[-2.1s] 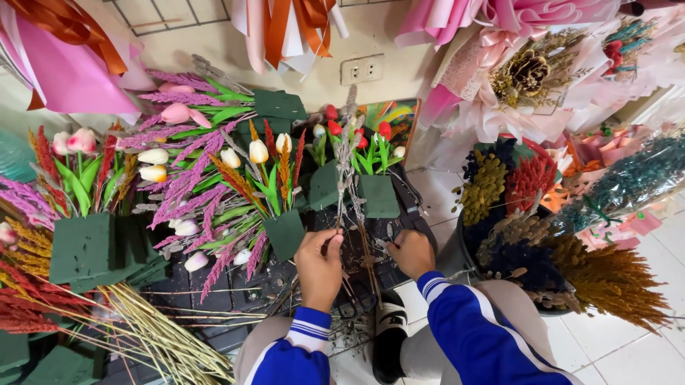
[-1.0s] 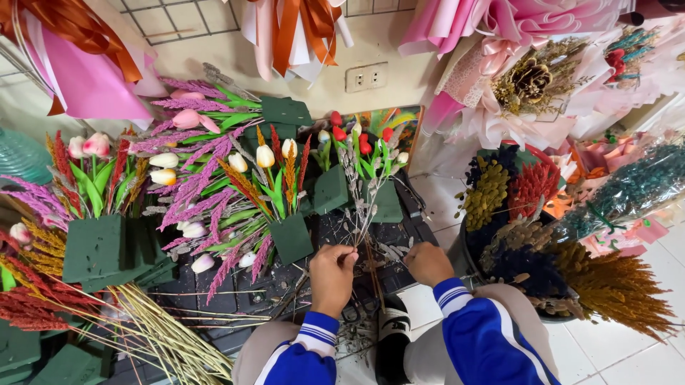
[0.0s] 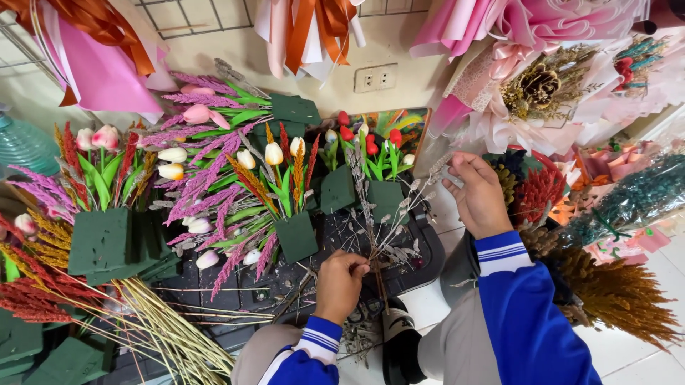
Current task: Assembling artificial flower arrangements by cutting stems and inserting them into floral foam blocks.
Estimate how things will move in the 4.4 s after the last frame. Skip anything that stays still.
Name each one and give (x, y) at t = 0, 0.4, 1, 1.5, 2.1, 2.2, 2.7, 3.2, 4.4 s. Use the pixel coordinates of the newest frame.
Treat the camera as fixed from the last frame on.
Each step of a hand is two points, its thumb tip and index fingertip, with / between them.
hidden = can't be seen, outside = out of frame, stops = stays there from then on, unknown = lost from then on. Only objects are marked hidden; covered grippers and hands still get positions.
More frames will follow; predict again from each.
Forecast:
bunch of gray dried sprigs: (405, 207) (404, 209) (407, 210) (405, 212) (391, 213) (389, 213) (402, 214) (381, 212) (363, 201)
left hand: (366, 266)/(368, 265) (363, 266)/(367, 262) (364, 264)/(367, 261) (358, 260)/(364, 257) (352, 258)/(362, 254) (352, 259)/(363, 254) (354, 261)/(366, 257) (352, 260)/(359, 259) (348, 257)/(353, 255)
right hand: (457, 159)/(453, 157) (451, 161)/(443, 159) (447, 166)/(437, 169) (454, 163)/(439, 172) (458, 163)/(453, 150) (455, 166)/(451, 150) (451, 166)/(448, 156) (438, 212)/(435, 210) (404, 252)/(407, 247)

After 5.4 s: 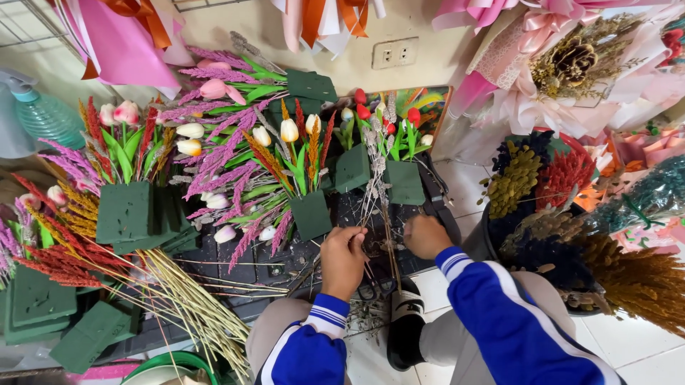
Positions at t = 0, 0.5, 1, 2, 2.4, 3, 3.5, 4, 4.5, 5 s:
bunch of gray dried sprigs: (371, 182) (373, 181) (373, 175) (357, 167) (355, 168) (338, 176) (351, 171) (312, 191) (309, 194) (326, 195)
left hand: (360, 234)/(365, 231) (360, 233)/(365, 230) (364, 232)/(366, 227) (362, 224)/(369, 218) (363, 224)/(367, 219) (356, 224)/(354, 221) (360, 225)/(362, 219) (326, 200)/(325, 195) (317, 203)/(317, 200) (322, 200)/(329, 201)
right hand: (406, 237)/(408, 239) (428, 210)/(424, 214) (405, 230)/(400, 228) (373, 213)/(368, 208) (372, 215)/(367, 211) (370, 223)/(366, 222) (368, 255)/(365, 252) (380, 258)/(381, 256) (380, 265)/(379, 257) (365, 259)/(356, 258)

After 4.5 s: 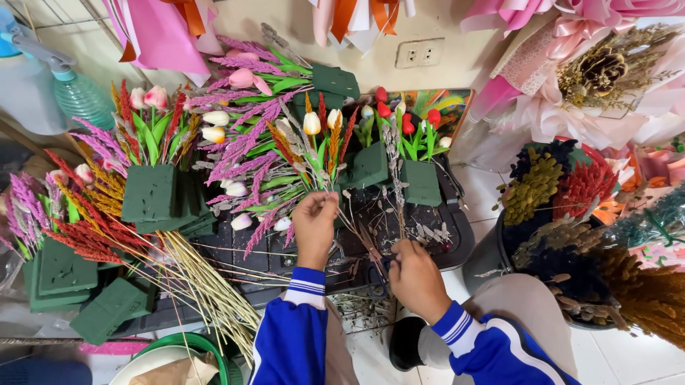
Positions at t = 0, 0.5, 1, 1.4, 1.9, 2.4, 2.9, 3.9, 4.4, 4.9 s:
bunch of gray dried sprigs: (327, 187) (345, 189) (356, 186) (350, 185) (326, 195) (308, 196) (324, 191) (348, 181) stops
dark blue-handled scissors: (378, 267) (378, 267) (378, 267) (378, 267) (378, 267) (373, 257) (392, 256) (404, 265) (403, 255) (407, 251)
left hand: (336, 196)/(336, 194) (341, 194)/(347, 195) (334, 201)/(333, 194) (353, 206)/(353, 200) (343, 204)/(343, 199) (325, 206)/(328, 198) (339, 206)/(335, 203) (358, 196)/(355, 204) (360, 192)/(358, 195) (363, 192)/(359, 197)
right hand: (393, 263)/(392, 254) (379, 255)/(370, 253) (380, 256)/(368, 255) (380, 263)/(363, 265) (383, 257)/(374, 253) (378, 281)/(387, 264) (384, 284)/(396, 257) (399, 280)/(395, 282) (395, 278)/(392, 274) (396, 264)/(397, 278)

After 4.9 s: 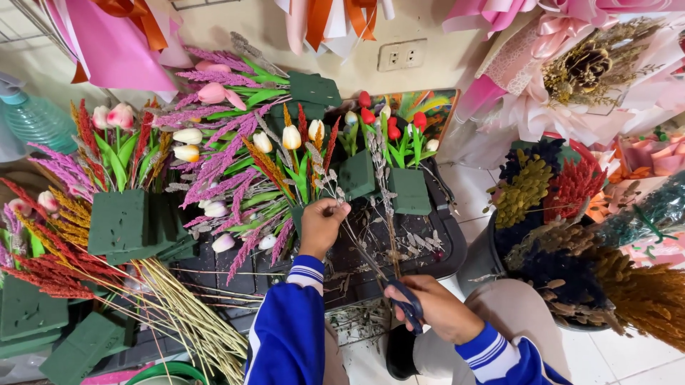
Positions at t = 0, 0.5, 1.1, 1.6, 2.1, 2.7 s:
bunch of gray dried sprigs: (333, 189) (332, 187) (315, 176) (299, 186) (301, 182) (303, 177)
dark blue-handled scissors: (394, 289) (390, 290) (368, 287) (355, 281) (357, 278) (356, 274)
left hand: (348, 205)/(345, 210) (346, 203)/(344, 209) (329, 191)/(332, 196) (319, 192)/(321, 198) (319, 193)/(318, 193) (323, 188)/(323, 187)
right hand: (386, 283)/(387, 298) (379, 289)/(384, 300) (367, 285)/(360, 299) (357, 284)/(350, 297) (359, 279)/(350, 294) (358, 275)/(349, 290)

